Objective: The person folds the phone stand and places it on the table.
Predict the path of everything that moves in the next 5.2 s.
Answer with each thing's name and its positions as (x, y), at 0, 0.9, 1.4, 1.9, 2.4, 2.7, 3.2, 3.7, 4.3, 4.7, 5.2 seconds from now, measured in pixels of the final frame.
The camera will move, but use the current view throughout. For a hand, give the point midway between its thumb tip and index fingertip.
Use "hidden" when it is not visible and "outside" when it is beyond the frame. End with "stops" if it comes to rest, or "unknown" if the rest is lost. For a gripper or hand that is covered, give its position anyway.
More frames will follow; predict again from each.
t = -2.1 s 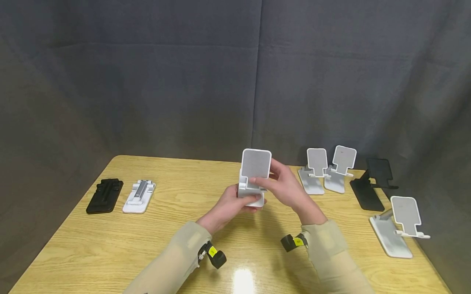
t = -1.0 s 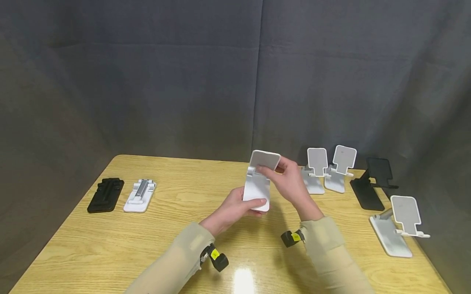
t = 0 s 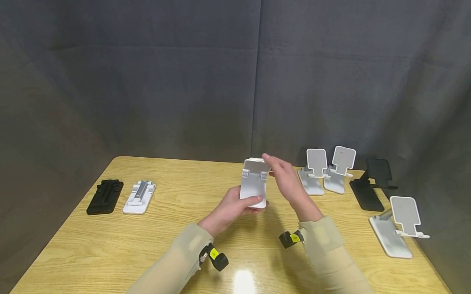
white folding phone stand: (254, 183) (248, 182) (249, 180) (249, 181) (248, 180) (248, 180) (246, 179) (246, 180) (218, 175) (202, 178) (182, 181)
left hand: (262, 192) (256, 186) (252, 179) (246, 171) (248, 172) (249, 175) (247, 180) (246, 180) (220, 175) (205, 179) (185, 180)
right hand: (263, 157) (258, 165) (258, 169) (258, 170) (256, 173) (255, 174) (253, 177) (253, 178) (264, 180) (278, 175) (295, 167)

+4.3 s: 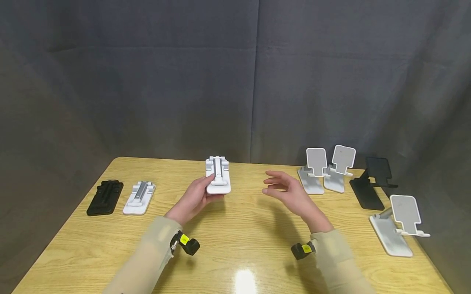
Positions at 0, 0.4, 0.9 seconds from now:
white folding phone stand: (218, 175) (201, 178) (181, 181)
left hand: (220, 175) (205, 179) (184, 180)
right hand: (264, 179) (278, 174) (295, 166)

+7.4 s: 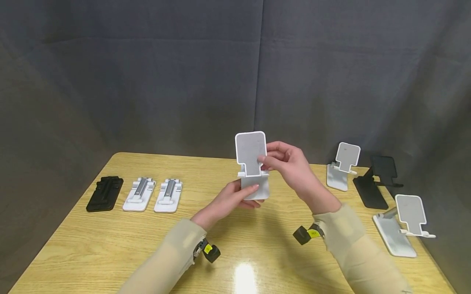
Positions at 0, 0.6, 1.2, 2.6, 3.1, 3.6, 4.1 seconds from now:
white folding phone stand: (252, 166) (255, 167) (258, 170) (262, 176) (260, 177) stops
left hand: (259, 183) (261, 188) (262, 188) (266, 192) (265, 192) (264, 190) (262, 189)

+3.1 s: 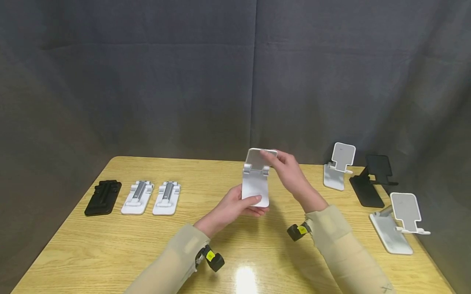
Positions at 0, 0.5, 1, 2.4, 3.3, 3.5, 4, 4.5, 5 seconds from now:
white folding phone stand: (257, 177) (255, 177) (254, 178) (248, 179) (246, 180) (246, 181) (243, 183) (224, 188) (206, 193)
left hand: (263, 192) (261, 190) (259, 189) (246, 174) (247, 183) (246, 183) (244, 185) (225, 190) (208, 195)
right hand: (261, 154) (263, 149) (263, 152) (257, 170) (253, 179) (253, 179) (252, 182) (275, 172) (309, 158)

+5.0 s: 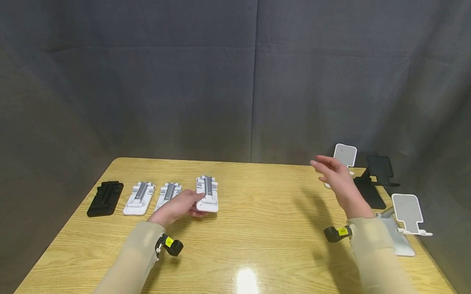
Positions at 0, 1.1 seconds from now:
left hand: (209, 196) (197, 197)
right hand: (310, 159) (345, 146)

